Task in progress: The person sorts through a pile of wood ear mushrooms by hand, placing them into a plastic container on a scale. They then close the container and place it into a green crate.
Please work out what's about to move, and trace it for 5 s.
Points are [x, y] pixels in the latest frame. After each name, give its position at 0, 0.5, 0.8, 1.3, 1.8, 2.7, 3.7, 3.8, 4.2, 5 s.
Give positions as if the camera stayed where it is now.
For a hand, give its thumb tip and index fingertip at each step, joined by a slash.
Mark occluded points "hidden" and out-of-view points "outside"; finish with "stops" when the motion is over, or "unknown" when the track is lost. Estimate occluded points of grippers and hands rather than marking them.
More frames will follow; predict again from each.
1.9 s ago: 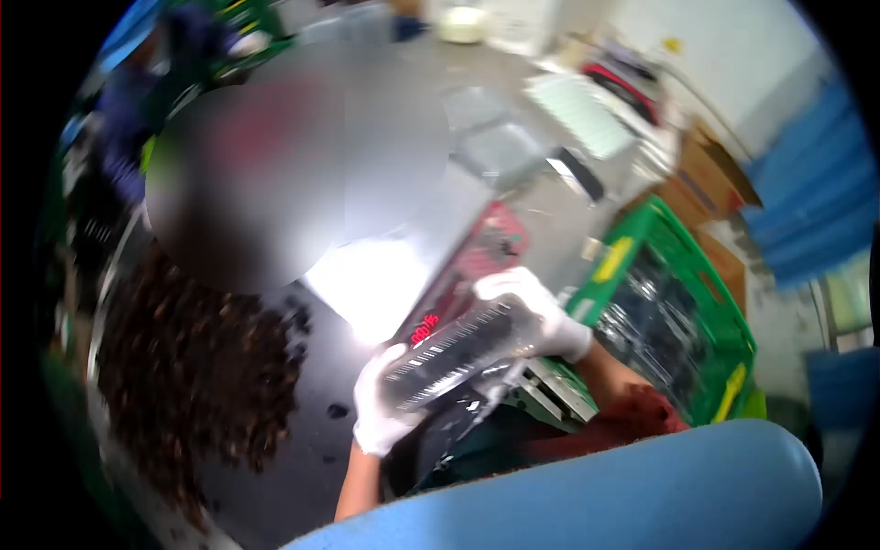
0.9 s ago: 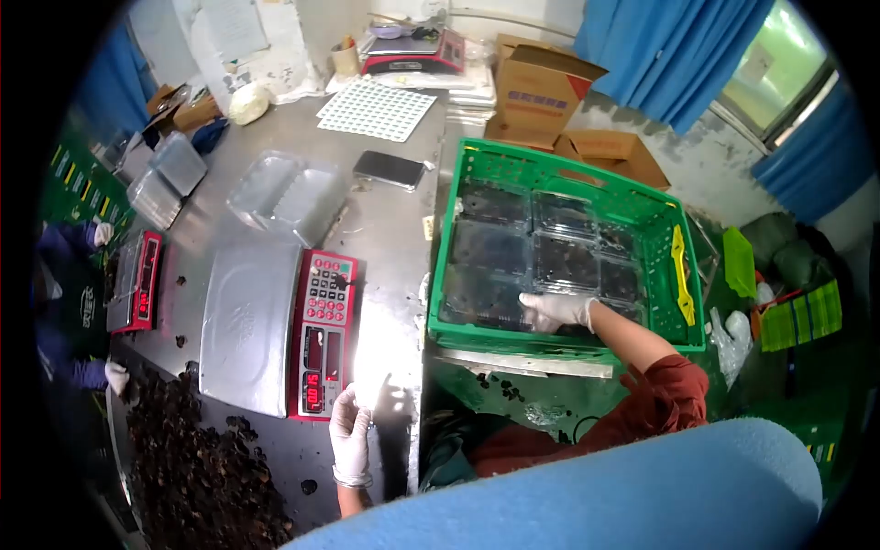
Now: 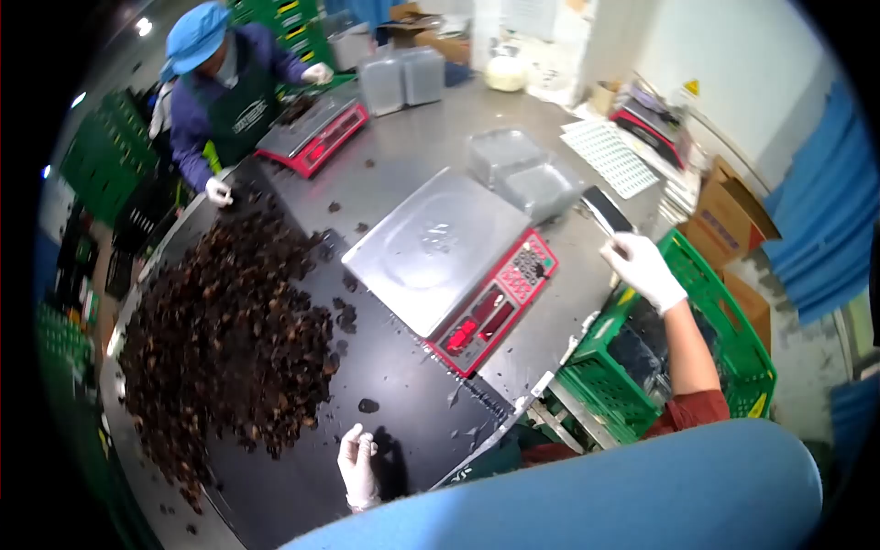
open clear plastic clamshell container: [523, 170] [519, 163] [517, 173] [435, 255] [438, 245] stops
single dark wood ear mushroom: [369, 406] [369, 406] [369, 406] [398, 347] [437, 273] [470, 235] stops
left hand: [368, 439]/[361, 426] [368, 493]/[334, 483] [389, 493]/[374, 486] [373, 402]/[370, 400] [430, 286]/[409, 253] [263, 400]/[247, 396] [354, 477]/[325, 464] [350, 473]/[318, 464] [367, 450]/[343, 440] [350, 434]/[325, 424]
right hand: [606, 252]/[611, 254] [554, 193]/[553, 187] [544, 143]/[543, 139] [457, 319]/[439, 298] [477, 340]/[466, 335] [289, 353]/[279, 335] [380, 413]/[367, 406] [374, 401]/[355, 387] [375, 444]/[358, 427] [354, 444]/[347, 432]

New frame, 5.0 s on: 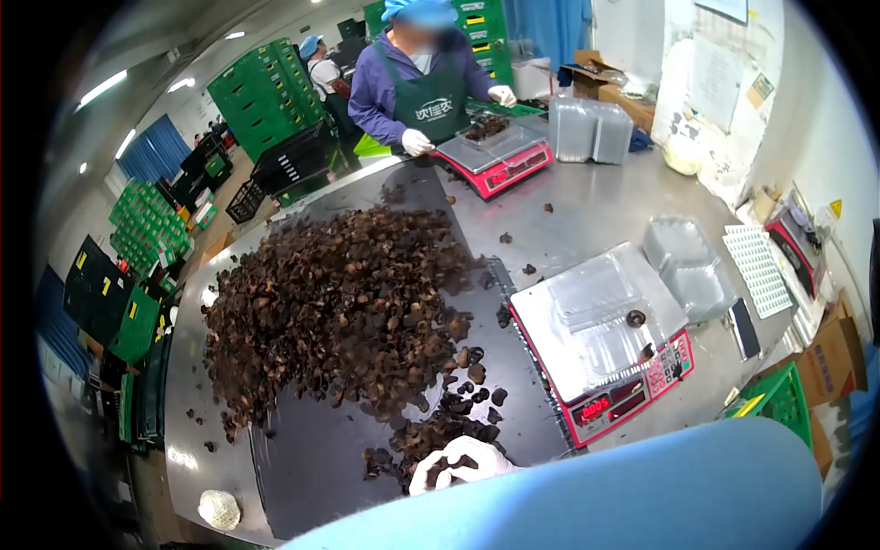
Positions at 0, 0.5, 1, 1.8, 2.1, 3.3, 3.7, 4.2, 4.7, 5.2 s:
left hand: [447, 457]/[425, 438] [449, 442]/[427, 425] [451, 438]/[431, 422] [454, 440]/[437, 424] [457, 439]/[441, 423] [451, 461]/[439, 447] [455, 469]/[442, 458] stops
right hand: [451, 470]/[450, 458] [453, 465]/[443, 447] [456, 461]/[446, 443] [461, 460]/[450, 450] [465, 459]/[454, 450] [469, 456]/[456, 447] [465, 474]/[455, 459] [466, 474]/[455, 465] [470, 465]/[454, 462] [473, 464]/[455, 460]

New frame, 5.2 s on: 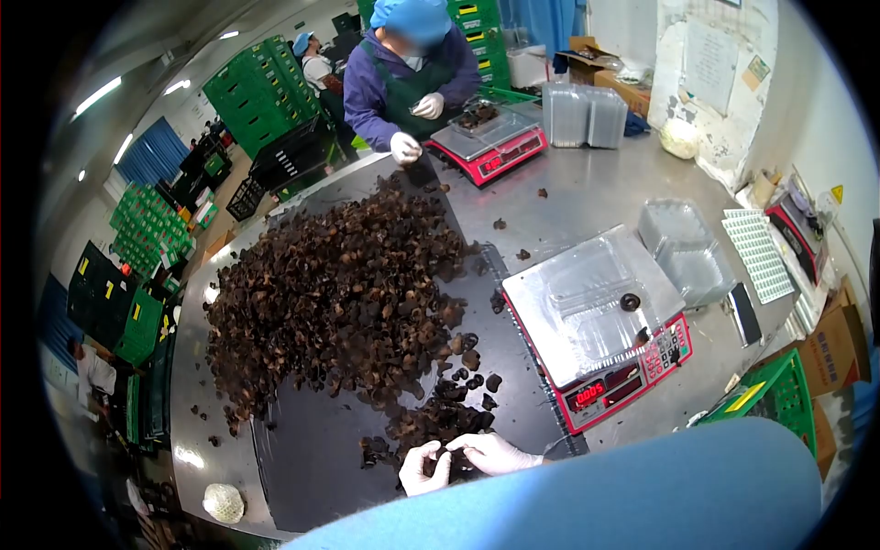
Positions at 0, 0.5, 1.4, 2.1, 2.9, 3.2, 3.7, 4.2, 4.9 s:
left hand: [445, 454]/[434, 446] [450, 452]/[439, 445] [442, 452]/[436, 447] [430, 452]/[427, 439] [469, 476]/[451, 447] [460, 481]/[457, 459] [360, 531]/[353, 532] [395, 463]/[382, 453] [336, 531]/[311, 517]
right hand: [465, 451]/[448, 446] [462, 458]/[446, 446] [458, 450]/[447, 440] [475, 433]/[463, 413] [469, 479]/[457, 452] [471, 489]/[459, 471] [430, 441]/[419, 417] [484, 454]/[475, 450] [471, 447]/[457, 419]

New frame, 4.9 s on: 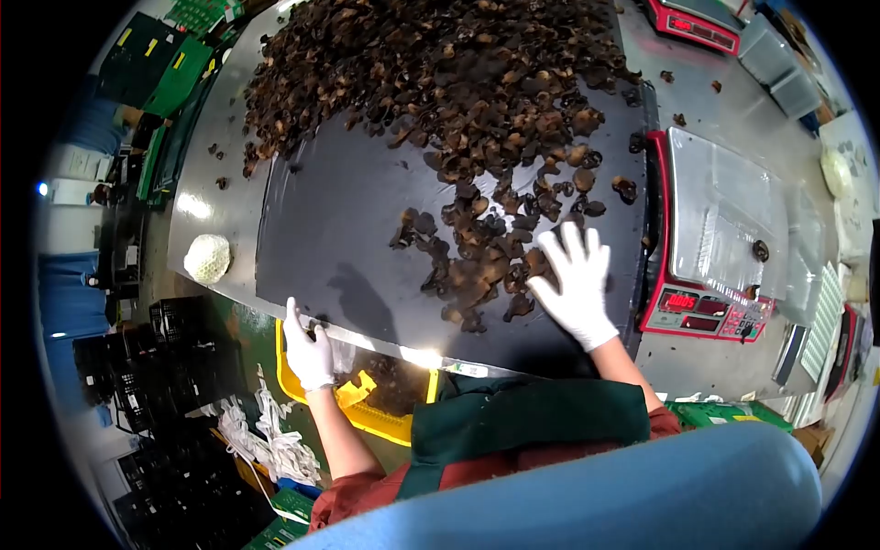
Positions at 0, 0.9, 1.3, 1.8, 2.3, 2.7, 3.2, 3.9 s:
handful of wood ear mushrooms: hidden hidden hidden hidden hidden hidden [396, 283] [503, 258]
left hand: [323, 321]/[300, 296] [458, 281]/[451, 263] [442, 282]/[429, 261] [314, 285]/[312, 280] [409, 243]/[395, 221] [400, 243]/[385, 228] [377, 254]/[401, 251] [470, 222]/[502, 215]
right hand: [538, 281]/[545, 240] [505, 294]/[497, 276] [466, 271]/[462, 259] [442, 337]/[428, 306] [539, 324]/[533, 293] [536, 333]/[554, 271] [549, 266]/[550, 259] [542, 260]/[546, 234]

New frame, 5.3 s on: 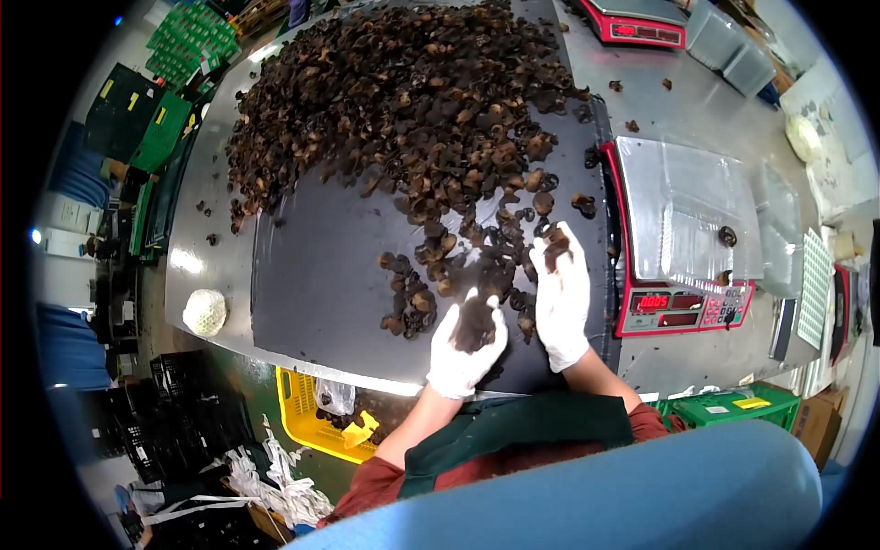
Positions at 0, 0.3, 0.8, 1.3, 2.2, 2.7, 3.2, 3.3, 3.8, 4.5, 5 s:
handful of wood ear mushrooms: [473, 324] [454, 340] [578, 290] [701, 230] [701, 230] [701, 230] [701, 230] [701, 230] [701, 230] hidden hidden
handful of wood ear mushrooms: hidden hidden hidden hidden [535, 253] [542, 265] [506, 280] [503, 279] [660, 269] [723, 242] [723, 242]
left hand: [459, 308]/[478, 298] [434, 334]/[449, 318] [505, 312]/[491, 269] [465, 289]/[462, 268] [448, 262]/[445, 238] [484, 283]/[484, 270] [476, 268]/[479, 252] [508, 293]/[489, 260] [512, 280]/[489, 233] [541, 302]/[544, 288] [439, 277]/[438, 258]
right hand: [550, 256]/[543, 230] [450, 354]/[442, 301] [598, 259]/[578, 254] [669, 256]/[683, 233] [533, 236]/[524, 231] [555, 250]/[527, 244] [518, 271]/[502, 255] [511, 277]/[500, 260] [643, 261]/[648, 236] [682, 253]/[680, 232] [575, 224]/[567, 208]

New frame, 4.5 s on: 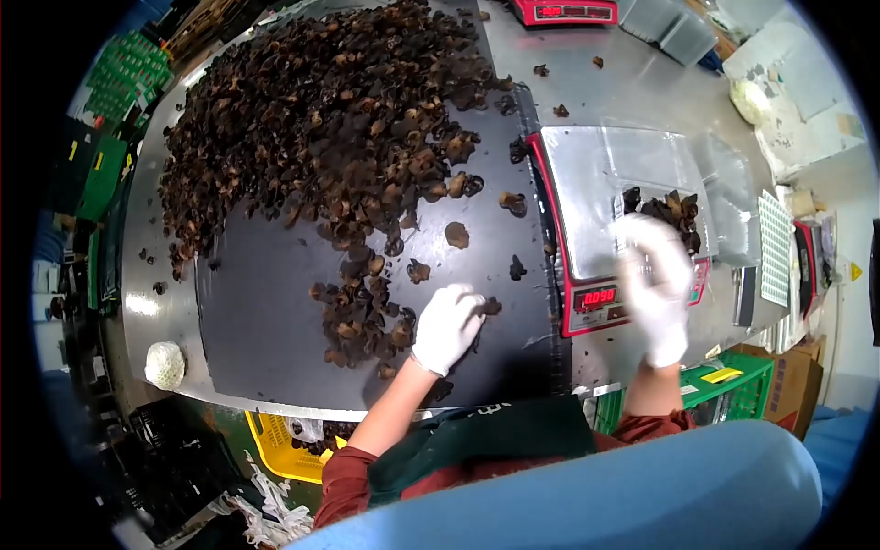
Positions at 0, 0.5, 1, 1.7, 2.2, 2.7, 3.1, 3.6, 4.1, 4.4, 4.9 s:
handful of wood ear mushrooms: hidden hidden hidden hidden hidden [464, 320] [475, 312] [449, 324] [448, 337] [455, 347] [657, 233]
left hand: [478, 315]/[479, 301] [367, 308]/[365, 286] [372, 328]/[366, 320] [424, 350]/[416, 320] [386, 301]/[378, 279] [385, 299]/[380, 284] [410, 305]/[397, 278] [454, 322]/[438, 296] [473, 343]/[421, 295] [471, 365]/[413, 300] [319, 356]/[310, 342]
right hand: [621, 254]/[616, 232] [505, 227]/[494, 212] [441, 316]/[437, 307] [420, 282]/[416, 268] [450, 312]/[436, 293] [461, 328]/[448, 309] [477, 293]/[455, 291] [463, 307]/[444, 301] [460, 335]/[433, 311] [454, 330]/[435, 310] [653, 245]/[662, 209]

